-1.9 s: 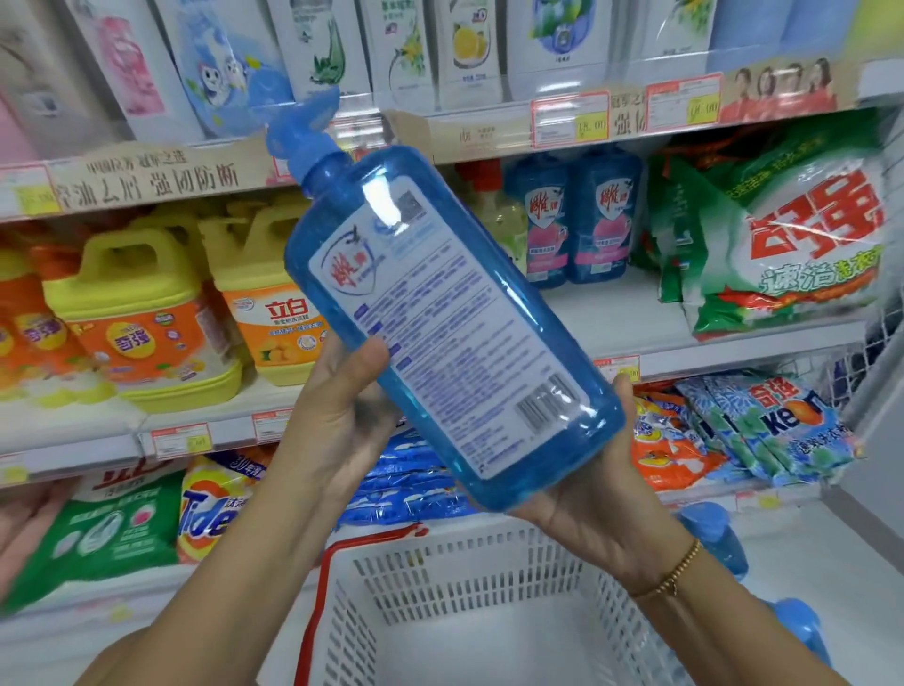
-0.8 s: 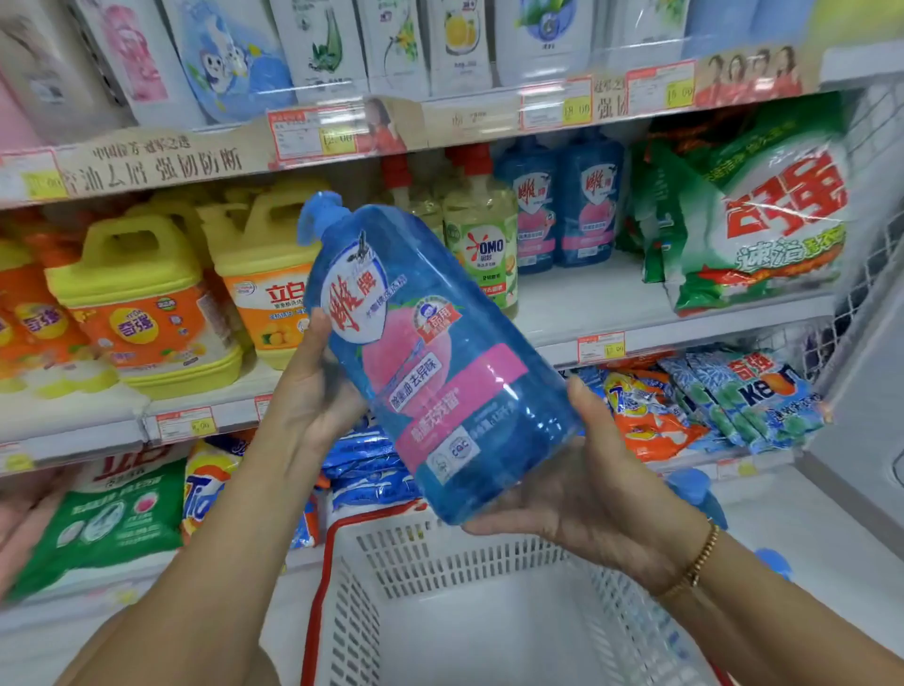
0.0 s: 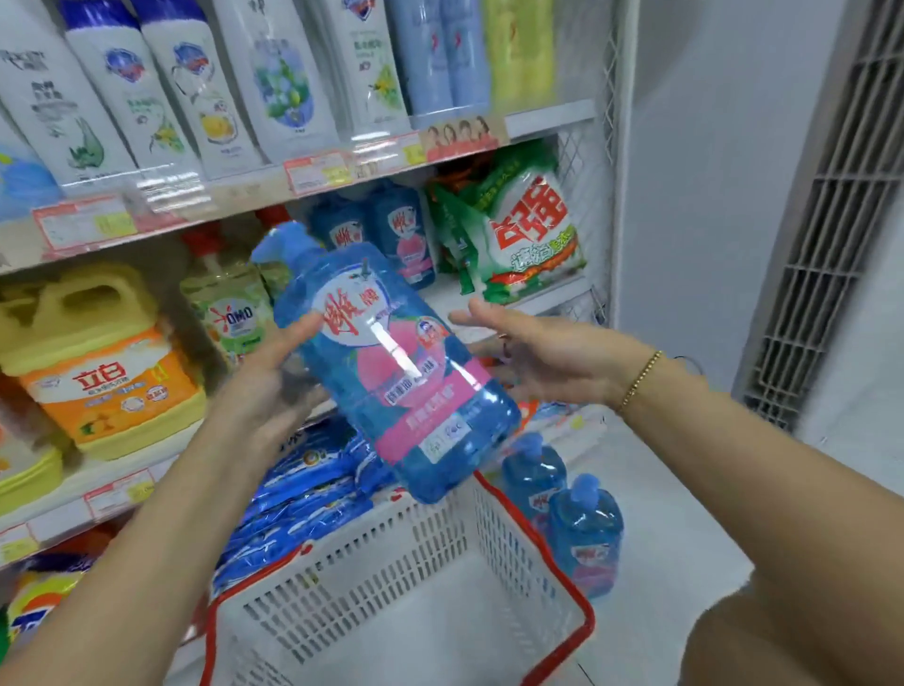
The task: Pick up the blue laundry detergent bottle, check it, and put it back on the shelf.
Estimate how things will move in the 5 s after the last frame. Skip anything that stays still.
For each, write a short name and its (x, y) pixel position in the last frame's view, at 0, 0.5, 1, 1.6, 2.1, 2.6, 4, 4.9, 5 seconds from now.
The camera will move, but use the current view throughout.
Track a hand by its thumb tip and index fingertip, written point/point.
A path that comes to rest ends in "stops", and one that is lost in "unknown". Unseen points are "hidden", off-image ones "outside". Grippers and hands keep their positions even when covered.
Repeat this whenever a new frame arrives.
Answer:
blue pump detergent bottle: (395, 368) (638, 354) (663, 451) (653, 513) (636, 496) stops
blue pump detergent bottle: (340, 226) (340, 226) (340, 226) (340, 226) (340, 226) (351, 245) (406, 258) (354, 334) (351, 343)
left hand: (323, 313)/(335, 297) (616, 359)/(602, 291) (625, 461)/(622, 431) (595, 493)/(597, 473) (521, 392)/(523, 380) (386, 279)/(363, 277) (422, 248)/(402, 259) (373, 414)/(328, 346) (351, 412)/(303, 335)
right hand: (465, 313)/(433, 338) (647, 366)/(656, 315) (661, 465)/(691, 424) (650, 537)/(681, 498) (649, 429)/(656, 425) (459, 297)/(462, 306) (471, 284)/(468, 273) (385, 426)/(389, 331) (361, 435)/(370, 353)

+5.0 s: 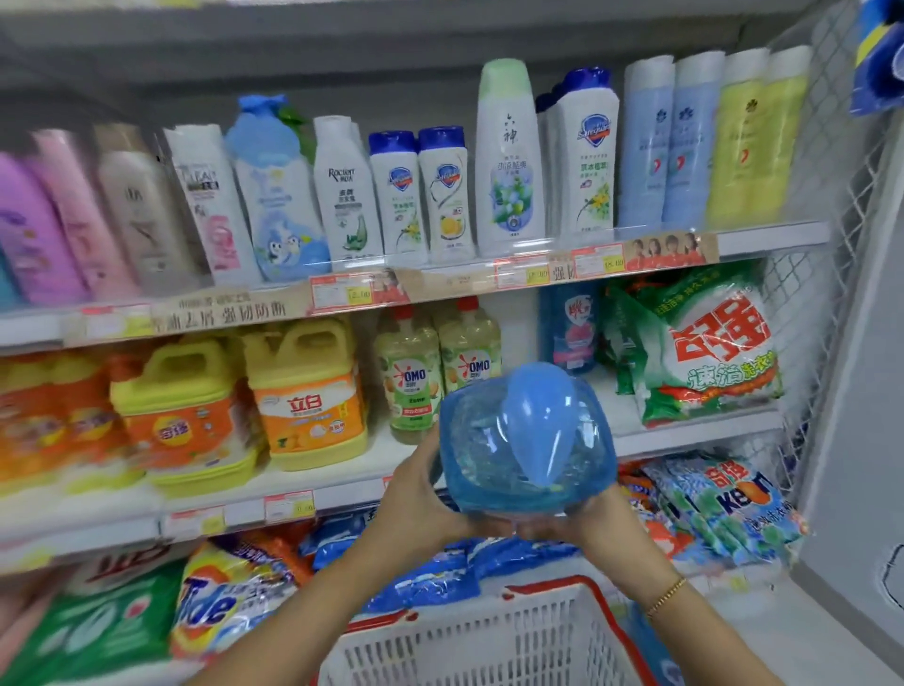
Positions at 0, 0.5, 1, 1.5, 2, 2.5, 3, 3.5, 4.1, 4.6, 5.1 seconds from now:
blue pump detergent bottle: (523, 446) (406, 420) (348, 413) (344, 411) (328, 415) (363, 423) (378, 458) (503, 496) (630, 373) (626, 330) (577, 326)
left hand: (519, 527)/(483, 428) (445, 483)/(416, 429) (379, 440)/(363, 415) (317, 452)/(339, 400) (322, 421)/(300, 390) (318, 420)/(345, 383) (351, 464)/(385, 422) (427, 451)/(463, 431) (601, 447)/(559, 369) (593, 399)/(572, 339) (565, 361)/(541, 325)
right hand: (517, 548)/(532, 454) (468, 512)/(494, 442) (401, 518)/(438, 414) (471, 431)/(397, 455) (380, 523)/(405, 408) (447, 486)/(450, 417) (479, 473)/(419, 480) (574, 447)/(499, 477) (620, 441)/(613, 420) (648, 381)/(644, 360) (617, 399)/(619, 384)

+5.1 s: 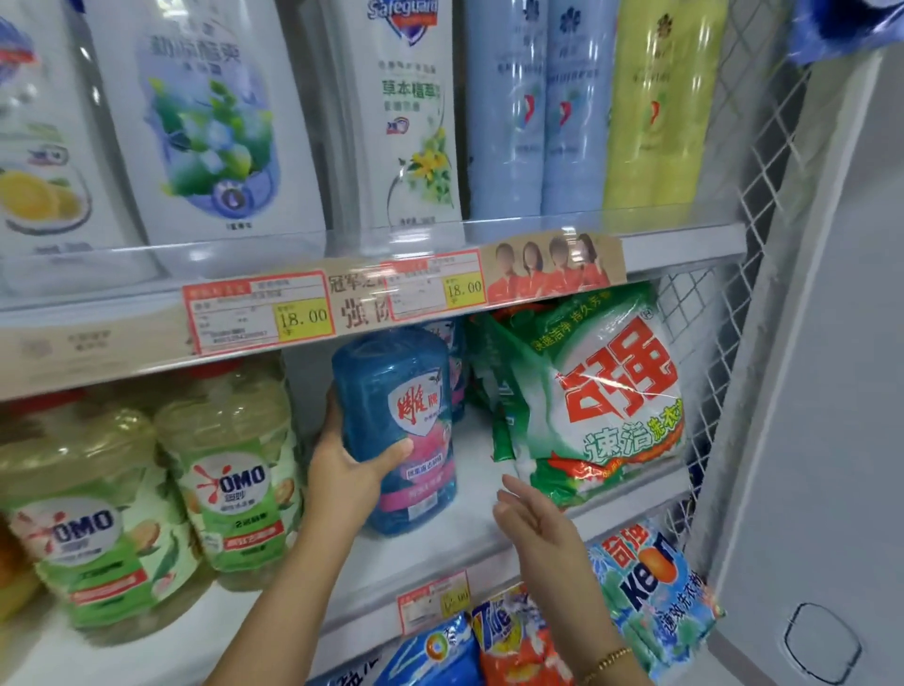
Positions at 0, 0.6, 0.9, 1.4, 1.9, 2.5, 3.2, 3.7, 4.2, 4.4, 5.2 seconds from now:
blue pump detergent bottle: (398, 424) (370, 395) (355, 388) (349, 371) (325, 386) stops
blue pump detergent bottle: (452, 361) (452, 361) (452, 361) (452, 361) (424, 378) (422, 400) outside hidden hidden hidden hidden
left hand: (411, 440)/(367, 385) (386, 431)/(332, 398) (376, 411)/(321, 400) (355, 420)/(321, 414) (407, 453)/(378, 440) (416, 467)/(394, 426) (341, 611)/(374, 593) unknown
right hand: (492, 507)/(493, 475) (416, 426)/(412, 425) (398, 415)/(406, 432) (421, 406)/(444, 386) (422, 422)/(459, 386) (398, 449)/(447, 406) outside unknown

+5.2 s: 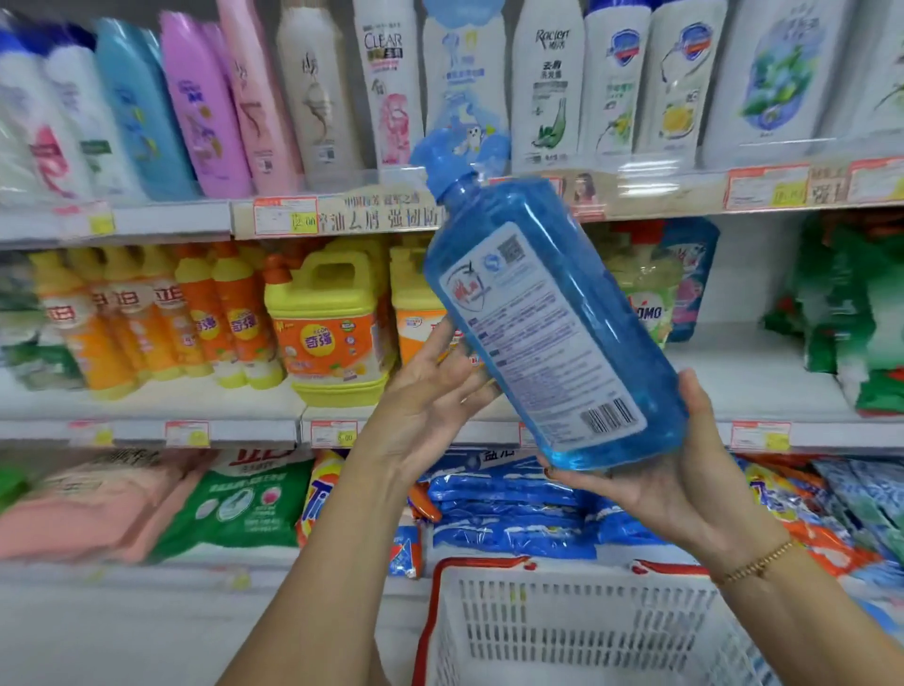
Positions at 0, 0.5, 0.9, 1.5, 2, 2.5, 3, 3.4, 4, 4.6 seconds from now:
blue pump detergent bottle: (554, 318) (544, 324) (532, 318) (526, 344) (574, 426) (683, 389) (811, 469) outside (865, 344) (798, 301)
left hand: (483, 363)/(488, 307) (521, 362)/(509, 313) (519, 353)/(493, 310) (454, 316)/(477, 278) (482, 358)/(540, 393) (601, 388)/(576, 353) (804, 521)/(736, 413) outside/(832, 394) (858, 338)/(816, 334) (803, 325)/(756, 282)
right hand: (681, 376)/(579, 371) (666, 350)/(580, 373) (540, 456)/(616, 317) (616, 494)/(608, 357) (687, 467)/(655, 389) (767, 507)/(809, 398) (889, 616)/(771, 509) outside/(840, 509) outside (763, 356)/(797, 323)

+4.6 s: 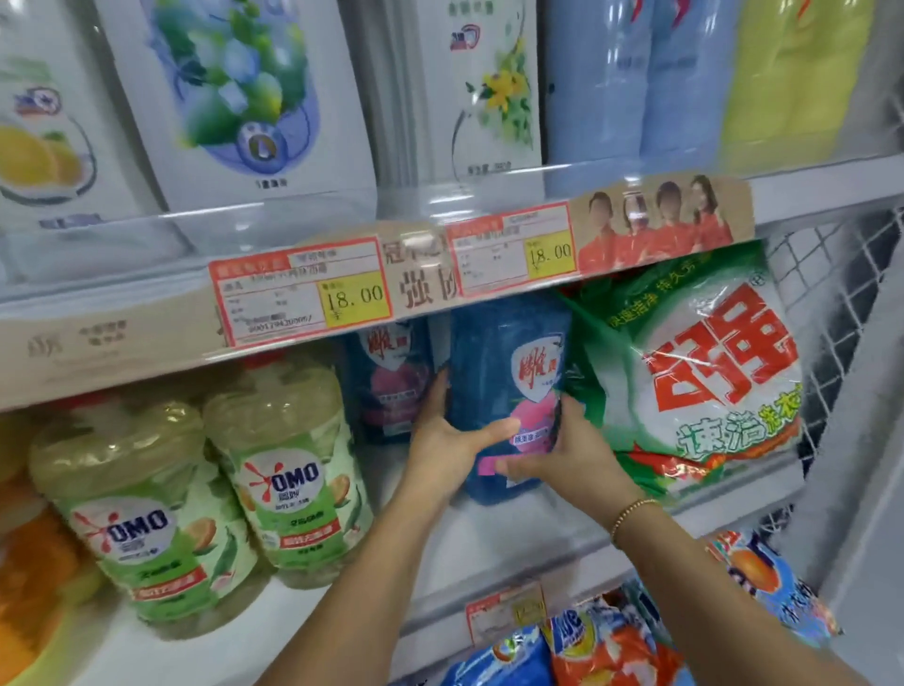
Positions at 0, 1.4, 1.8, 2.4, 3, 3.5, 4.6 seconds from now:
blue pump detergent bottle: (508, 393) (474, 353) (483, 347) stops
blue pump detergent bottle: outside outside outside outside outside outside (496, 426)
left hand: (524, 423)/(469, 364) (441, 418)/(377, 401) (588, 573)/(600, 635) outside outside outside (526, 424)/(477, 400)
right hand: (491, 475)/(526, 407) (484, 406)/(498, 378) (700, 606)/(765, 651) outside outside outside (525, 491)/(530, 447)

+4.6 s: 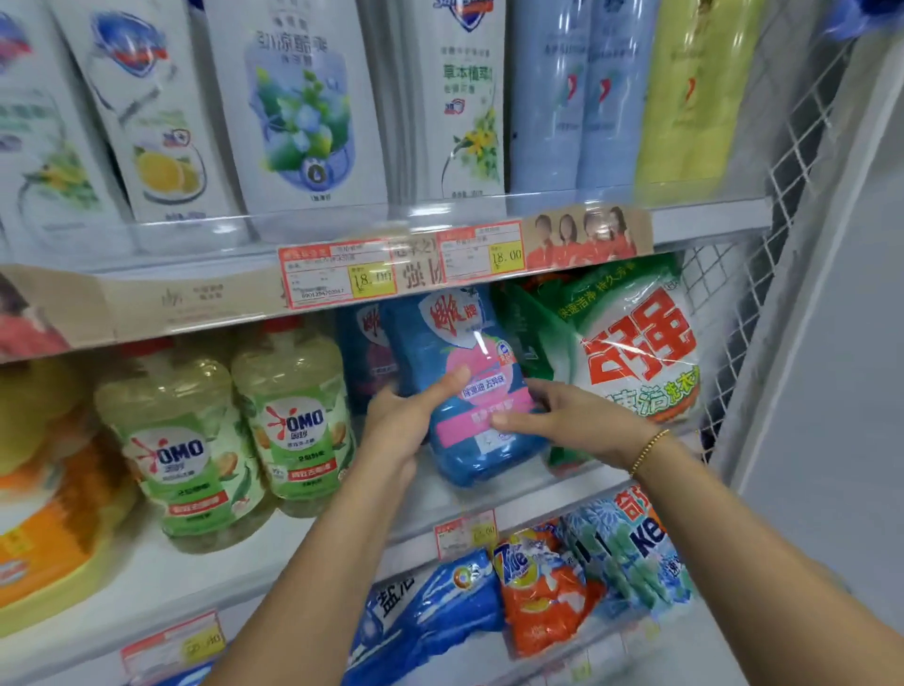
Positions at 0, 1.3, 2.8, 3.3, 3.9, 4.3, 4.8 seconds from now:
blue pump detergent bottle: (463, 382) (398, 355) (396, 367) stops
blue pump detergent bottle: hidden hidden outside (670, 583) (559, 551) (528, 390) (496, 369)
left hand: (485, 378)/(449, 367) (410, 363)/(367, 366) outside outside/(596, 557) (574, 585)/(535, 536) (528, 384)/(525, 398) (503, 384)/(484, 370)
right hand: (483, 427)/(489, 404) (393, 421)/(418, 373) outside (688, 539)/(722, 491) (545, 386)/(556, 381) (521, 451)/(523, 433) (498, 443)/(512, 383)

